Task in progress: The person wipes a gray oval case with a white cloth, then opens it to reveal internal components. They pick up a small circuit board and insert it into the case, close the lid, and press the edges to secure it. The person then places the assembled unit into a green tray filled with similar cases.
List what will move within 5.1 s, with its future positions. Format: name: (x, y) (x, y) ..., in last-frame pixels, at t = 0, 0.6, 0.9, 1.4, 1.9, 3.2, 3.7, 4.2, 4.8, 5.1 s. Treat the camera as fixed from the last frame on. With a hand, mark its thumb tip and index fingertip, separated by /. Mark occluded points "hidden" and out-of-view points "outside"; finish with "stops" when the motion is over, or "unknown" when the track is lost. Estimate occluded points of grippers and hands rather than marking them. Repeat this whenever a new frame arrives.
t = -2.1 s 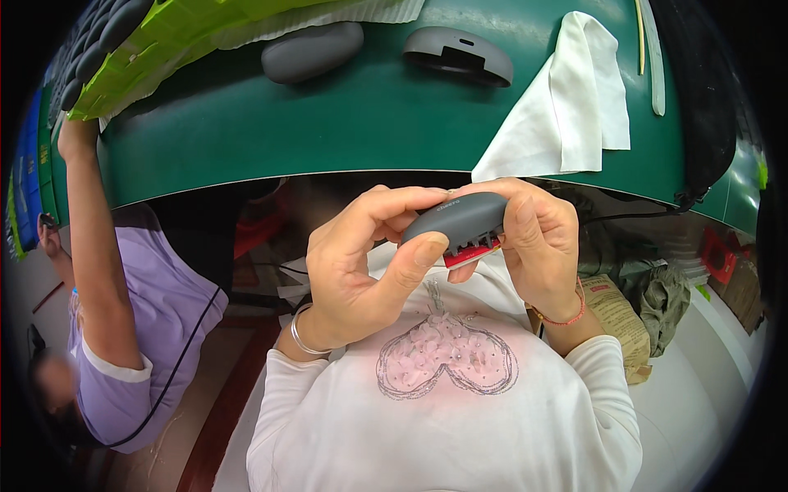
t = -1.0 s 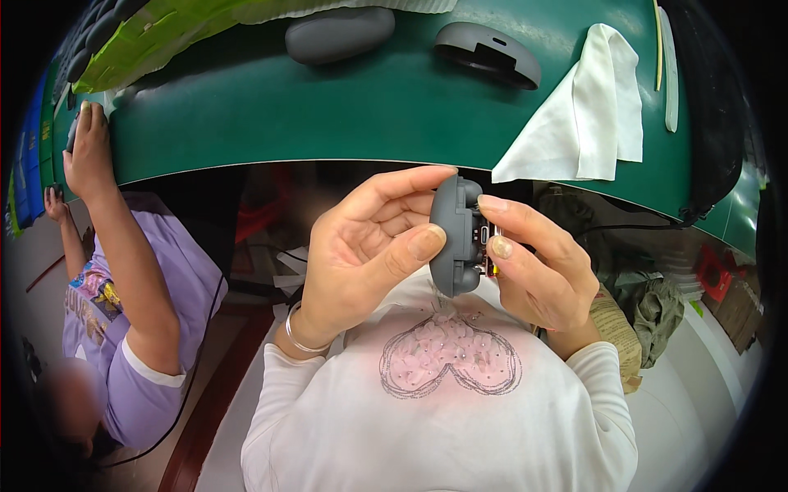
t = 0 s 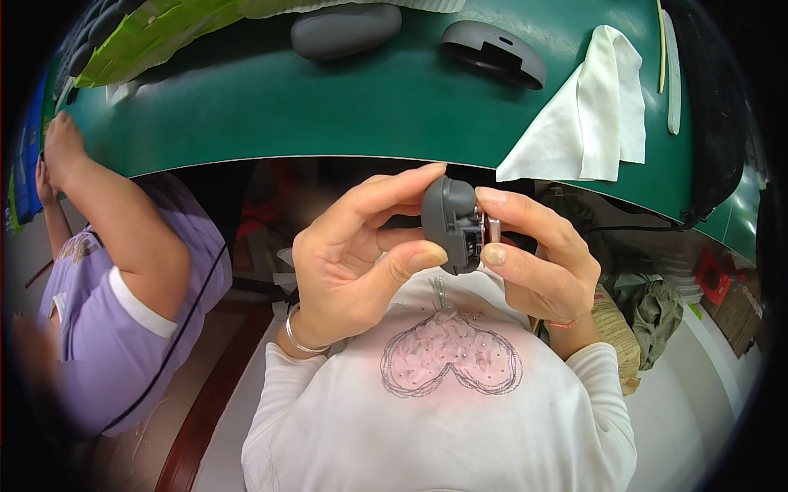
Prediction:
gray earbud case top with circuit board and battery: (456, 225) (455, 226) (467, 233) (477, 250) (414, 194) (440, 193) (457, 200) (455, 204) (464, 194) (459, 201)
gray earbud case bottom shell: (495, 52) (495, 52) (495, 52) (495, 52) (495, 52) (518, 197) (510, 208) (500, 210) (505, 200) (498, 206)
left hand: (439, 254)/(431, 167) (429, 240)/(434, 168) (439, 233)/(455, 176) (449, 244)/(475, 189) (431, 236)/(391, 142) (452, 243)/(421, 145) (468, 238)/(450, 151) (464, 245)/(450, 162) (471, 233)/(460, 159) (464, 242)/(456, 172)
right hand: (474, 264)/(480, 244) (476, 276)/(478, 212) (490, 283)/(486, 205) (507, 316)/(484, 239) (538, 69)/(537, 24) (495, 244)/(518, 134) (493, 246)/(505, 155) (489, 241)/(499, 157) (488, 235)/(500, 149) (482, 243)/(491, 164)

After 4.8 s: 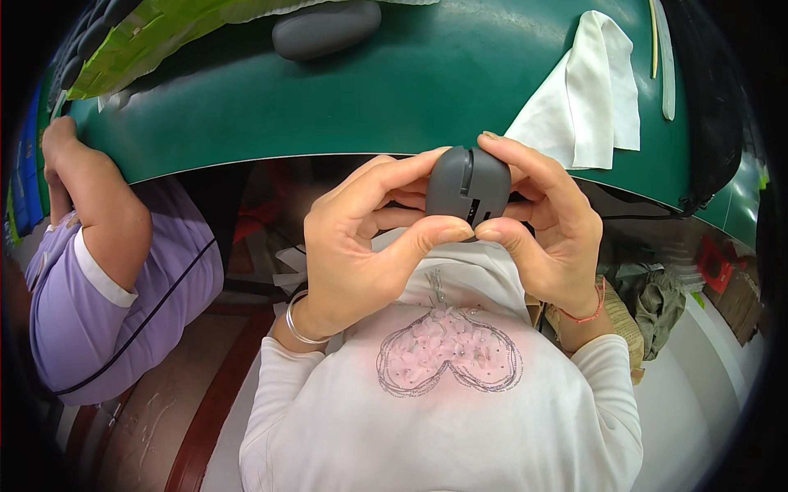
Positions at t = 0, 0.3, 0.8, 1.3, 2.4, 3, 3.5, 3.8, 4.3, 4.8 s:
gray earbud case top with circuit board and battery: (449, 186) (446, 193) (464, 184) (450, 180) (452, 229) (420, 262) (433, 264) (424, 252) (420, 264) (416, 249)
gray earbud case bottom shell: (490, 189) (484, 196) (500, 198) (479, 204) (449, 264) (419, 284) (432, 282) (425, 269) (421, 278) (417, 264)
left hand: (459, 225)/(445, 150) (453, 234)/(441, 163) (447, 208)/(449, 152) (459, 237)/(445, 149) (449, 277)/(432, 206) (421, 301)/(411, 248) (430, 297)/(424, 247) (423, 288)/(418, 241) (426, 297)/(416, 254) (418, 279)/(406, 239)
right hand: (477, 226)/(485, 138) (471, 235)/(477, 154) (485, 223)/(494, 127) (465, 226)/(486, 121) (446, 301)/(450, 204) (431, 305)/(420, 246) (440, 295)/(437, 245) (433, 289)/(427, 238) (429, 289)/(425, 248) (426, 277)/(423, 236)

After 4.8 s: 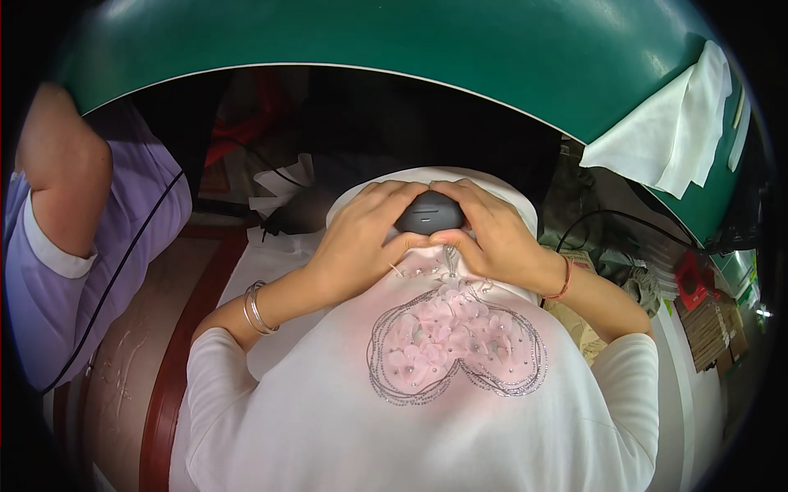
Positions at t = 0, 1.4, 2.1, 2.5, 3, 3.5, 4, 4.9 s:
gray earbud case top with circuit board and battery: (428, 203) (428, 220) (433, 212) (423, 217) (409, 184) (414, 213) (443, 230) (449, 228)
gray earbud case bottom shell: (430, 223) (430, 240) (434, 234) (423, 238) (413, 210) (426, 247) (451, 263) (454, 262)
left hand: (426, 238)/(419, 189) (425, 257)/(420, 206) (433, 247)/(426, 199) (424, 256)/(414, 208) (417, 229)/(398, 169) (432, 267)/(400, 189) (450, 279)/(431, 214) (456, 277)/(443, 211)
right hand: (437, 238)/(439, 189) (436, 259)/(434, 201) (445, 258)/(442, 194) (431, 256)/(428, 203) (423, 227)/(416, 163) (448, 275)/(436, 167) (465, 289)/(460, 189) (467, 294)/(472, 193)

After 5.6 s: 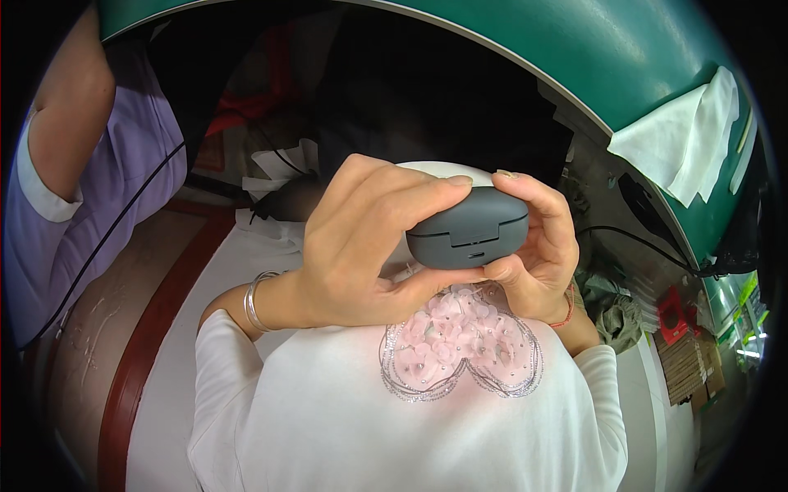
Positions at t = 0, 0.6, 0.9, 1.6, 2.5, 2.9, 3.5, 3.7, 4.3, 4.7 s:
gray earbud case top with circuit board and battery: (468, 213) (451, 211) (456, 213) (463, 223) (454, 219) (456, 221) (479, 191) (475, 201) (467, 202) (467, 195)
gray earbud case bottom shell: (470, 251) (483, 219) (493, 220) (495, 231) (491, 227) (491, 233) (477, 216) (470, 231) (467, 233) (468, 226)
left hand: (465, 269)/(468, 191) (443, 248)/(446, 198) (450, 251)/(449, 202) (462, 259)/(467, 206) (452, 238)/(448, 205) (449, 243)/(455, 198) (452, 222)/(474, 168) (450, 256)/(473, 175) (443, 268)/(470, 181) (447, 235)/(462, 173)
right hand: (480, 287)/(498, 170) (460, 236)/(465, 191) (469, 236)/(476, 203) (475, 248)/(479, 209) (463, 243)/(476, 206) (467, 247)/(482, 203) (469, 230)/(490, 163) (455, 265)/(488, 173) (458, 276)/(477, 178) (480, 247)/(486, 164)

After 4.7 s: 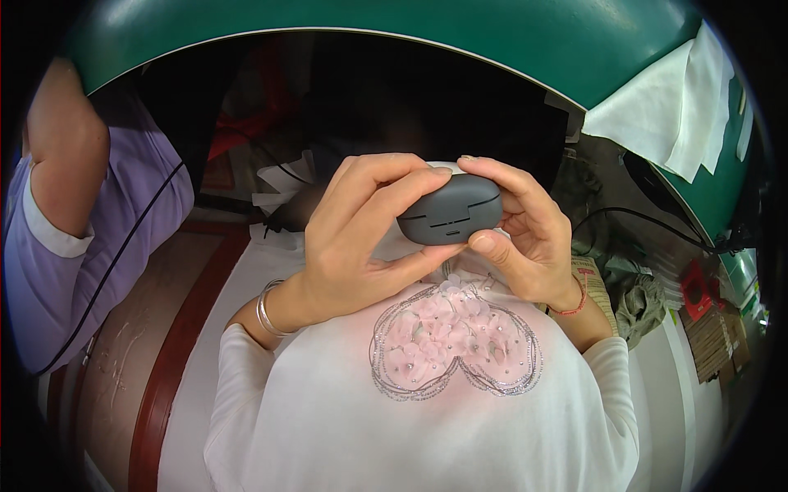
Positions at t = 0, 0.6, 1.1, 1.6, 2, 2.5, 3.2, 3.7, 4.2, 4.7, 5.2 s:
gray earbud case top with circuit board and battery: (451, 197) (454, 194) (436, 219) (426, 233) (438, 227) (430, 265) (437, 278) (445, 205) (432, 217) (433, 246) (425, 203)
gray earbud case bottom shell: (454, 229) (467, 217) (464, 222) (455, 231) (473, 223) (462, 237) (468, 250) (475, 205) (458, 212) (461, 235) (455, 202)
left hand: (438, 238)/(440, 176) (435, 236)/(447, 177) (426, 249)/(448, 190) (437, 253)/(443, 211) (434, 250)/(447, 202) (449, 284)/(419, 267) (446, 293)/(427, 267) (453, 246)/(447, 172) (450, 251)/(432, 211) (435, 235)/(443, 218) (420, 238)/(418, 166)
right hand: (468, 249)/(466, 163) (465, 235)/(464, 158) (453, 245)/(445, 170) (436, 251)/(438, 178) (445, 255)/(451, 175) (444, 275)/(437, 222) (451, 280)/(442, 220) (466, 217)/(452, 178) (444, 236)/(443, 220) (476, 250)/(438, 171) (458, 234)/(451, 148)

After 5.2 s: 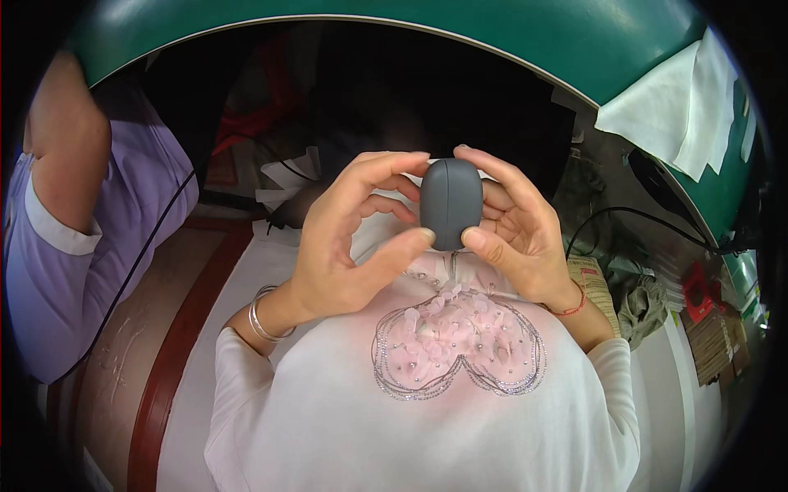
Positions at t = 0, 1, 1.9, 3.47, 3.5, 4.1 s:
gray earbud case top with circuit board and battery: (433, 203) (468, 207) (485, 184) (490, 199) (489, 199) (463, 218)
gray earbud case bottom shell: (464, 203) (491, 199) (516, 204) (514, 223) (514, 223) (492, 227)
left hand: (428, 238)/(428, 166) (462, 271)/(464, 173) (492, 227)/(502, 158) (475, 245)/(489, 174) (474, 245)/(489, 173) (473, 255)/(463, 214)
right hand: (467, 235)/(460, 148) (491, 208)/(466, 148) (518, 192)/(499, 148) (505, 246)/(509, 158) (505, 247)/(508, 157) (474, 245)/(469, 184)

